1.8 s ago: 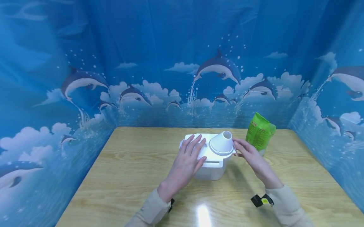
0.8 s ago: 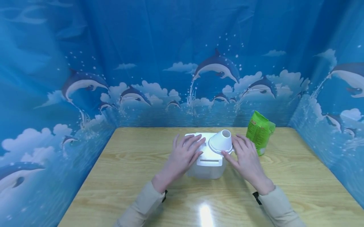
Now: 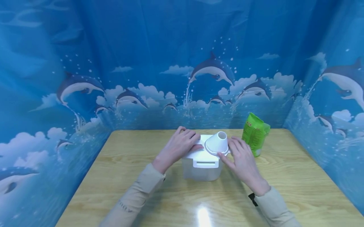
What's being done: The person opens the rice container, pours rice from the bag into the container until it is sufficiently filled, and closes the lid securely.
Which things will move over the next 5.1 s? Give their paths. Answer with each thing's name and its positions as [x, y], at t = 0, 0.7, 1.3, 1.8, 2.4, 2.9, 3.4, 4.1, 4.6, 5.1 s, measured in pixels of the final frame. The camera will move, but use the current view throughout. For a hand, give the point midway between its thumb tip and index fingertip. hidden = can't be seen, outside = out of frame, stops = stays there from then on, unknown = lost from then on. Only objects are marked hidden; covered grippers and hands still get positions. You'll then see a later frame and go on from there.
white container lid with cone spout: [205, 148] [201, 143] [180, 138] [161, 136] [158, 148] [161, 154] [161, 157] [159, 161] [150, 161] [150, 161]
left hand: [200, 144] [194, 139] [173, 135] [152, 135] [151, 146] [155, 151] [155, 154] [153, 160] [156, 142] [182, 142]

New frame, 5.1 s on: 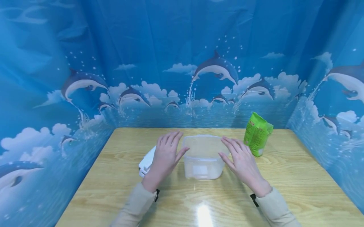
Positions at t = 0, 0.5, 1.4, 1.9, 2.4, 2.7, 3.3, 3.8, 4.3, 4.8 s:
green rice bag: [257, 134] [257, 134] [257, 134] [257, 135] [257, 135] [257, 136] [256, 140] [256, 140] [255, 141] [254, 143]
right hand: [220, 146] [221, 146] [259, 126] [264, 131] [260, 136] [259, 139] [256, 145] [257, 143] stops

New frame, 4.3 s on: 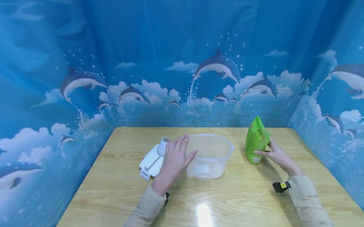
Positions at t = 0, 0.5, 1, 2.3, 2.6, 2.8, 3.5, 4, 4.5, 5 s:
green rice bag: [257, 141] [256, 142] [256, 142] [254, 137] [254, 131] [251, 130] [242, 134] [237, 137] [235, 141] [232, 140]
right hand: [258, 142] [258, 141] [255, 150] [253, 145] [250, 140] [248, 140] [246, 143] [245, 144] [246, 145] [244, 140]

